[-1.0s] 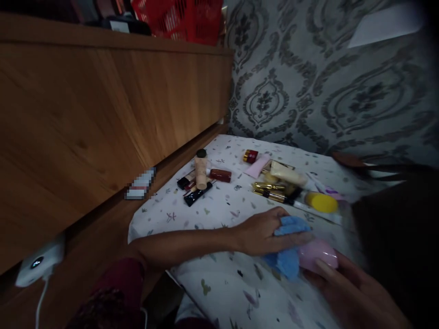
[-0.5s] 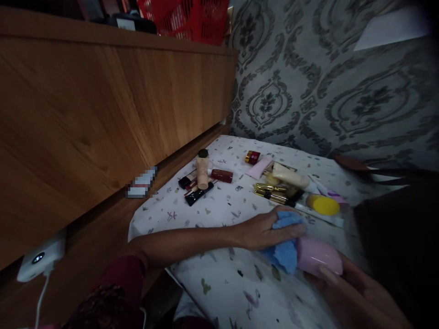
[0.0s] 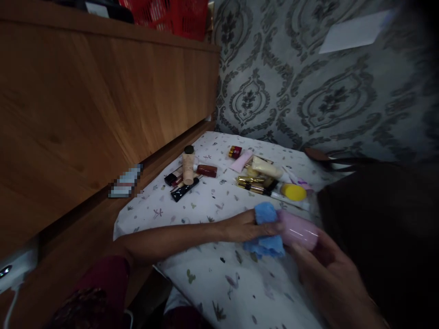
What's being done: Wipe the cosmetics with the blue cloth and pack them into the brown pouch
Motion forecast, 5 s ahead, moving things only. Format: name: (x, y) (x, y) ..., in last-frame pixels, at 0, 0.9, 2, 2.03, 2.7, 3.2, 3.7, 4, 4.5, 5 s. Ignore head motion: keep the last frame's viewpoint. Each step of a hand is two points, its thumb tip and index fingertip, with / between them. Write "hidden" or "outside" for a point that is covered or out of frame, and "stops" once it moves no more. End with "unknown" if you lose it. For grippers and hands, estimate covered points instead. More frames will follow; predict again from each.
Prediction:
pink cosmetic jar: hidden (298, 230) (292, 229) (292, 229) (313, 241) outside outside outside hidden hidden
blue cloth: (265, 230) (263, 234) (282, 248) (281, 246) (270, 232) (346, 244) outside outside outside outside
brown zippered pouch: (381, 233) (381, 233) (381, 233) (381, 233) (381, 233) (381, 233) (347, 242) (348, 245) (359, 247) (350, 243)
left hand: (289, 222)/(279, 232) (295, 230)/(273, 246) (283, 264)/(278, 237) (282, 262)/(278, 236) (306, 234)/(279, 238) (428, 282)/(375, 259) outside outside unknown

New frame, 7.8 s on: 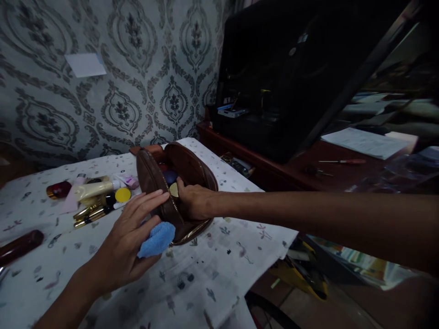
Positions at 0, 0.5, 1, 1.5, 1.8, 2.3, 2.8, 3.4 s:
right hand: (186, 214)/(177, 179) (182, 217)/(177, 181) (175, 212)/(177, 179) (180, 221)/(172, 189) (174, 218)/(170, 206) (180, 219)/(175, 210) (159, 188)/(157, 186) (172, 187)/(166, 176)

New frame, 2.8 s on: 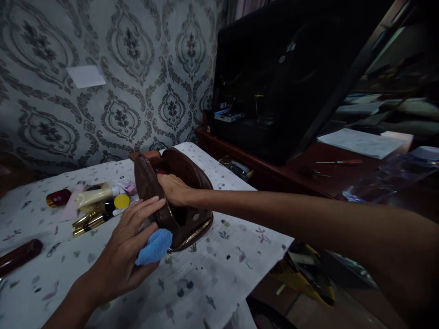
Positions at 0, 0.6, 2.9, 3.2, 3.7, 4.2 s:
right hand: (157, 194)/(155, 192) (170, 193)/(164, 181) (167, 209)/(161, 201) (171, 201)/(167, 194) unknown

